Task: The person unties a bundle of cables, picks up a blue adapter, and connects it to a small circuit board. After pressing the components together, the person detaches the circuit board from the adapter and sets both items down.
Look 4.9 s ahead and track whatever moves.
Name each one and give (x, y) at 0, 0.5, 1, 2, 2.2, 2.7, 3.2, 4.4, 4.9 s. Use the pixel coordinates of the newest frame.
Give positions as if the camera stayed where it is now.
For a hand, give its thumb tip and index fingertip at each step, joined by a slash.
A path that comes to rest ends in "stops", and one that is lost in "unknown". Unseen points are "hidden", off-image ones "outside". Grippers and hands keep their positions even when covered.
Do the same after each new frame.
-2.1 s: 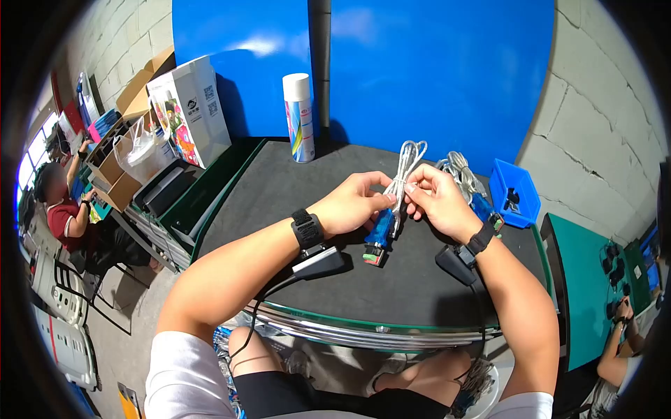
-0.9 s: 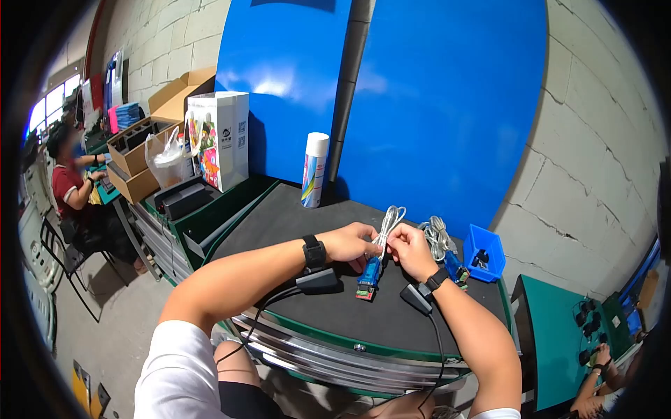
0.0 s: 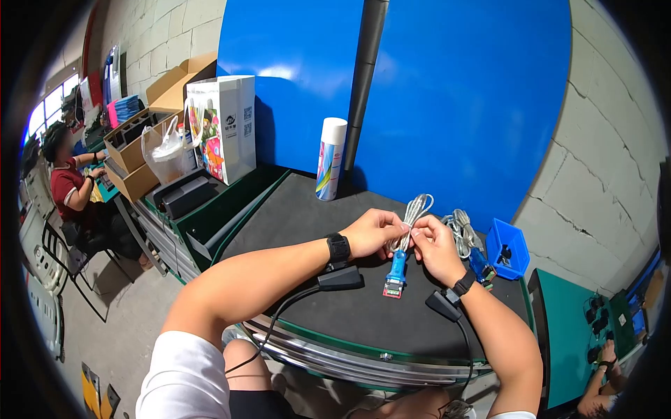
bundled silver cable with blue adapter: (407, 229) (407, 227) (407, 229) (416, 219) (417, 214) (411, 209) stops
small red circuit board with green terminal: (393, 290) (391, 289) (386, 288) (390, 275) (389, 270) (388, 262) (392, 265) (388, 265) (392, 270)
left hand: (407, 230)/(404, 237) (403, 226)/(404, 232) (402, 229)/(404, 234) (411, 239)/(407, 242) (412, 235)/(410, 232) stops
right hand: (412, 232)/(411, 232) (414, 230)/(414, 230) (416, 228)/(415, 228) (422, 222)/(424, 216) (422, 221)/(426, 208) (414, 232)/(425, 202) (415, 231)/(428, 200) (417, 234)/(423, 206) (415, 235)/(417, 208)

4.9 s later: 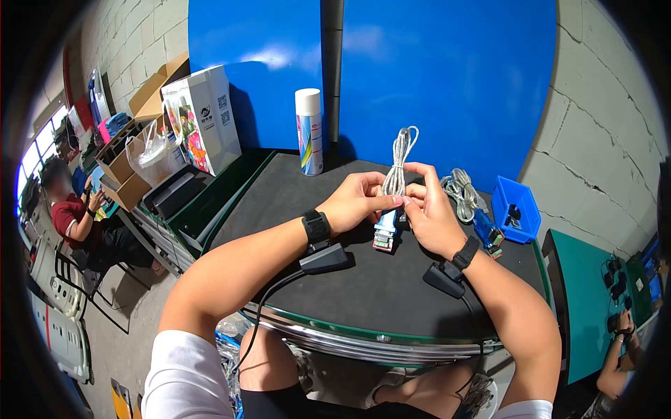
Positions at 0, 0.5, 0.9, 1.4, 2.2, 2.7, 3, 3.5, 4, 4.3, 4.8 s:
bundled silver cable with blue adapter: (396, 175) (384, 176) (376, 175) (371, 171) (360, 170) (361, 173) (363, 171) (362, 170) (363, 169) (364, 167) (362, 163)
small red circuit board with green terminal: (383, 242) (385, 245) (400, 239) (390, 237) (387, 227) (391, 226) (391, 225) (387, 227) (390, 222) (388, 222) (397, 213)
left hand: (402, 199)/(398, 193) (395, 194)/(391, 191) (391, 186)/(389, 192) (385, 176)/(383, 185) (373, 172)/(374, 180) (381, 178)/(374, 179) (391, 190)/(375, 177) (388, 189)/(374, 174) (393, 189)/(374, 174) (392, 191)/(374, 170) (391, 190)/(373, 164)
right hand: (405, 200)/(404, 170) (402, 204)/(400, 172) (401, 206)/(395, 181) (399, 209)/(391, 192) (383, 232)/(389, 202) (384, 237)/(388, 207) (384, 234)/(391, 207) (388, 219)/(390, 204) (392, 215)/(394, 198) (391, 215)/(393, 198) (389, 218)/(400, 218)

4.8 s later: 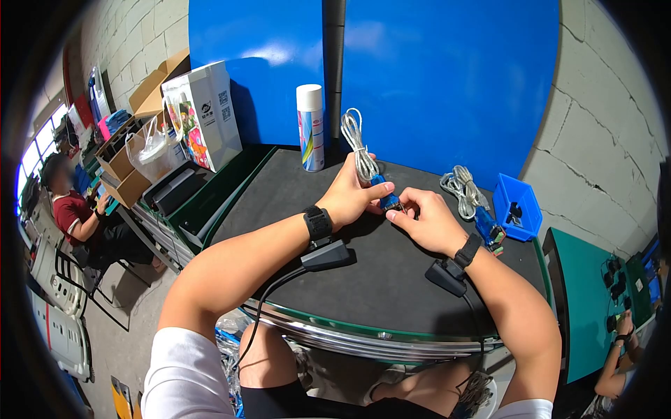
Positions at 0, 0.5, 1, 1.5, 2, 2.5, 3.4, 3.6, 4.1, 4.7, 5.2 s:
bundled silver cable with blue adapter: (364, 159) (364, 157) (362, 156) (347, 149) (359, 155) (363, 163) (363, 165) (364, 164) (366, 162) (362, 162) (358, 161)
small red circuit board with green terminal: (398, 209) (399, 209) (401, 206) (402, 210) (401, 211) (400, 211) (411, 198) stops
left hand: (393, 186)/(375, 160) (390, 183)/(375, 156) (389, 180)/(373, 155) (377, 164)/(359, 148) (384, 178)/(368, 153) (392, 180)/(374, 169) (380, 168)/(373, 170) (380, 169)/(373, 172) (377, 159)/(375, 170) (383, 182)/(371, 165) (379, 183)/(368, 161)
right hand: (391, 214)/(402, 214) (391, 215)/(408, 216) (394, 212)/(409, 212) (396, 218)/(407, 216) (405, 214)/(402, 203) (404, 217)/(402, 207) (412, 205)/(410, 194) (412, 202)/(408, 192) stops

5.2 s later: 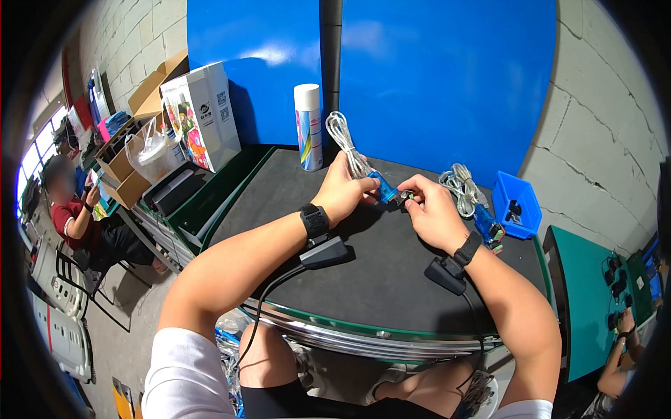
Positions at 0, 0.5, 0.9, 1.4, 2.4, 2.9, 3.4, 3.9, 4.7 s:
bundled silver cable with blue adapter: (355, 159) (351, 156) (351, 156) (352, 156) (377, 148) (398, 161) (397, 159) stops
small red circuit board with green terminal: (408, 195) (404, 197) (400, 199) (397, 200) (392, 209) (394, 213) stops
left hand: (377, 181)/(366, 160) (369, 179)/(363, 160) (368, 179)/(364, 160) (369, 179)/(364, 158) (388, 179)/(387, 150) (398, 195)/(405, 169) (396, 193)/(406, 168) (392, 197)/(401, 190) (389, 198)/(395, 191)
right hand: (410, 200)/(403, 190) (409, 201)/(402, 190) (405, 202)/(401, 192) (402, 203)/(400, 193) (398, 214)/(397, 204) (394, 215)/(395, 205) (400, 198)/(404, 196) stops

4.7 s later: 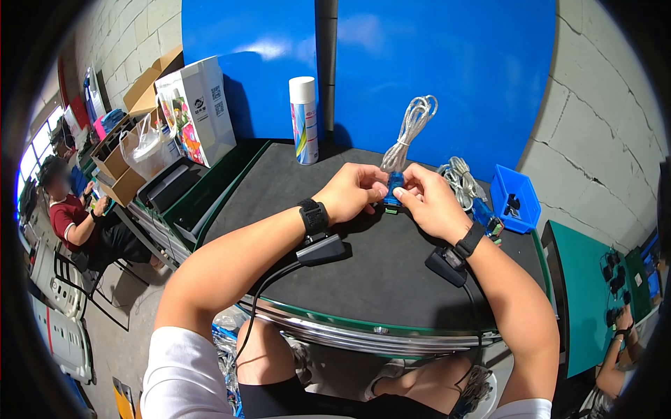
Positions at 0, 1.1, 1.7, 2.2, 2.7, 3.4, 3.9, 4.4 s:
bundled silver cable with blue adapter: (399, 151) (399, 148) (402, 146) (385, 144) (397, 150) (399, 156) (398, 153) (386, 141)
left hand: (386, 191)/(392, 185) (383, 192)/(387, 182) (395, 186)/(386, 184) (391, 182)/(385, 184) (394, 178)/(390, 181) (394, 185)/(393, 181) (393, 183)/(392, 180) (389, 170)/(386, 174)
right hand: (397, 192)/(402, 190) (401, 196)/(399, 186) (399, 192)/(402, 184) (396, 188)/(401, 186) (388, 195)/(392, 192) (388, 196)/(391, 190) (387, 195)/(391, 190) (384, 200)/(386, 196)

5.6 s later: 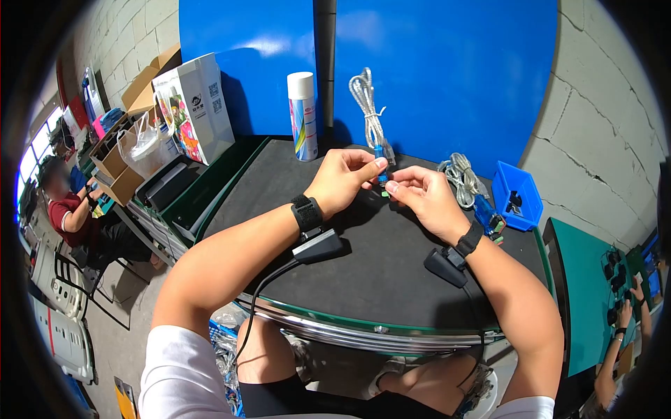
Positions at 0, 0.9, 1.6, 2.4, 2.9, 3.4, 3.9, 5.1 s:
right hand: (389, 185)/(390, 182) (384, 189)/(388, 197) (384, 189)/(381, 196) (387, 189)/(388, 193) (387, 189)/(384, 193) (385, 188)/(376, 186) (385, 191)/(380, 191) (384, 186)/(382, 193)

